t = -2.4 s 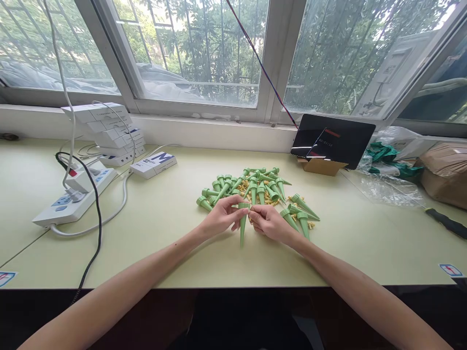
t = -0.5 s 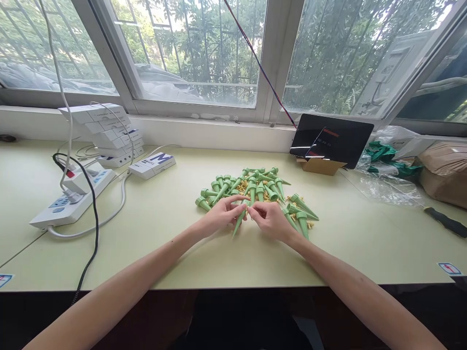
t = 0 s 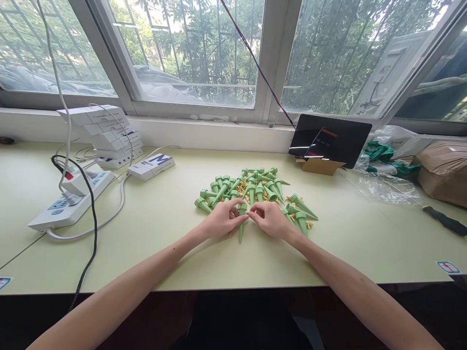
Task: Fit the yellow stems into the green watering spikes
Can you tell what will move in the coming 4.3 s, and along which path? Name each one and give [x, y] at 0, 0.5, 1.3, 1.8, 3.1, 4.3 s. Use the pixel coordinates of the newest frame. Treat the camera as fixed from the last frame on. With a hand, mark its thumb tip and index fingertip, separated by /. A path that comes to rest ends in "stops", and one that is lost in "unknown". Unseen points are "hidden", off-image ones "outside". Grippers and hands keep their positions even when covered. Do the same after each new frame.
left hand: [249, 216]/[249, 208] [248, 215]/[248, 212] [237, 200]/[236, 206] [238, 202]/[238, 208] [240, 205]/[241, 210] [240, 206]/[241, 211]
right hand: [249, 212]/[252, 220] [251, 212]/[252, 217] [258, 202]/[258, 209] [260, 201]/[256, 200] [257, 205]/[255, 204] [257, 207]/[259, 213]

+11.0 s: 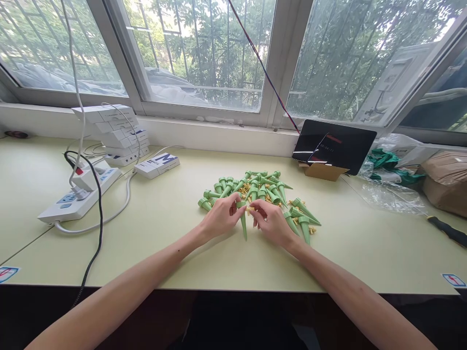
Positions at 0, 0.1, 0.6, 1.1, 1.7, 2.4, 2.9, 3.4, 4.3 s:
right hand: [252, 211]/[249, 211] [251, 211]/[249, 213] [251, 210]/[252, 219] [252, 208]/[254, 219] [252, 210]/[251, 214] [251, 207]/[258, 222] [251, 211]/[253, 214] [250, 211]/[253, 213] [252, 212]/[251, 211]

